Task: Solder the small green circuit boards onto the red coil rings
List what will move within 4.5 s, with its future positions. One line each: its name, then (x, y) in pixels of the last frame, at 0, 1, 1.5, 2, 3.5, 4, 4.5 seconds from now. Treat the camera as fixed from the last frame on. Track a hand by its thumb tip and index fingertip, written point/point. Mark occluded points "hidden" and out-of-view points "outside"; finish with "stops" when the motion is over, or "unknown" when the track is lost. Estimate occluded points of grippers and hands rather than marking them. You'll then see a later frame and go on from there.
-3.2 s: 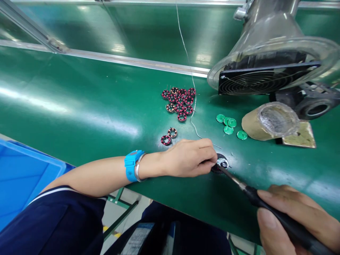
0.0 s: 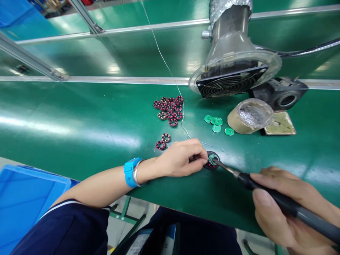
soldering iron: hidden (242, 177) (237, 183) (239, 178) (258, 184) (263, 177) (268, 168)
left hand: (203, 161)/(205, 163) (211, 166)/(210, 167) (203, 164)/(204, 165) (204, 164)/(204, 165) (204, 163)/(204, 164) (203, 162)/(204, 164) (204, 171)/(207, 158)

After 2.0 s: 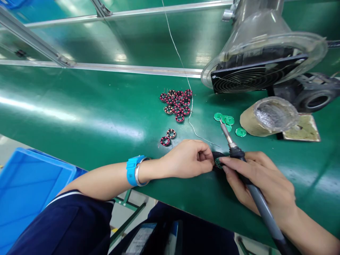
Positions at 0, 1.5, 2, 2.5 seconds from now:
soldering iron: (251, 186) (274, 197) (282, 189) (292, 181)
left hand: (211, 165)/(210, 166) (210, 164)/(210, 166) (210, 163)/(211, 165) (210, 172)/(214, 160)
right hand: (230, 170)/(223, 160) (264, 193)/(255, 183) unknown

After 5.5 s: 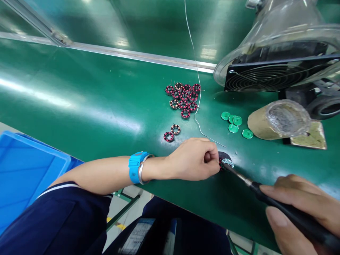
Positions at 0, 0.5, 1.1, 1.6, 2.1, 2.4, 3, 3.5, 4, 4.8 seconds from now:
soldering iron: hidden (279, 206) (298, 194) (263, 189) (269, 189) (258, 184) (264, 187) (261, 186) (264, 187) (268, 189)
red coil ring with green circuit board: (227, 164) (227, 164) (226, 165) (227, 166) (232, 168) (225, 166) (229, 168) (219, 185) (209, 187) (209, 187)
red coil ring: (175, 130) (175, 130) (175, 130) (175, 130) (175, 130) (175, 130) (175, 130) (175, 130) (175, 130) (223, 163)
left hand: (213, 163)/(214, 166) (213, 163)/(215, 166) (214, 162)/(214, 165) (216, 171)/(226, 157) (222, 168)/(225, 168) (215, 169)/(224, 162) (223, 172)/(226, 172) (217, 194)/(214, 186) (185, 145)/(177, 125) (221, 166)/(236, 162)

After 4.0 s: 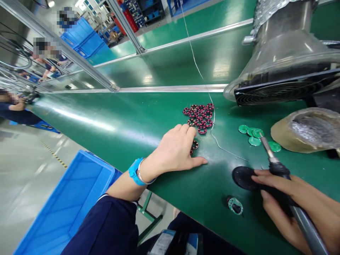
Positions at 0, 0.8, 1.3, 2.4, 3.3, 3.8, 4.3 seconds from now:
soldering iron: (304, 209) (310, 212) (311, 212) outside outside (326, 213) (296, 207)
red coil ring: (194, 145) (247, 178) (252, 180) (256, 180) (256, 180) (251, 179) (250, 180)
small round green circuit board: (275, 147) (275, 147) (275, 147) (275, 147) (276, 170) (270, 173) (250, 179)
left hand: (205, 159)/(196, 140) (246, 181)/(262, 177) (254, 185)/(260, 183) (250, 143)/(253, 142) (276, 168)/(267, 173) (259, 192)/(255, 175) (240, 175)/(244, 178)

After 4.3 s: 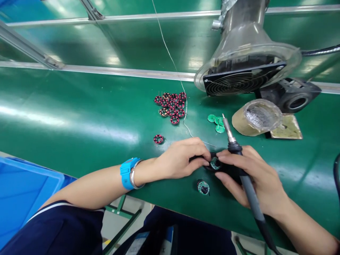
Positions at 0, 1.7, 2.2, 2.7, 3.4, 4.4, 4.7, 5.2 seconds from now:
soldering iron: (245, 181) (288, 190) hidden hidden (248, 187) (243, 194) (250, 197) (268, 204)
right hand: (220, 171)/(219, 159) (259, 182)/(264, 162) unknown

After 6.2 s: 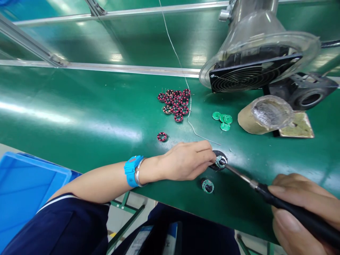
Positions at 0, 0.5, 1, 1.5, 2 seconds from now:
soldering iron: (263, 193) (254, 186) (257, 193) (249, 193) (279, 189)
left hand: (209, 162)/(212, 163) (209, 163)/(211, 163) (215, 165)/(213, 165) (209, 163)/(211, 165) (210, 164)/(210, 166)

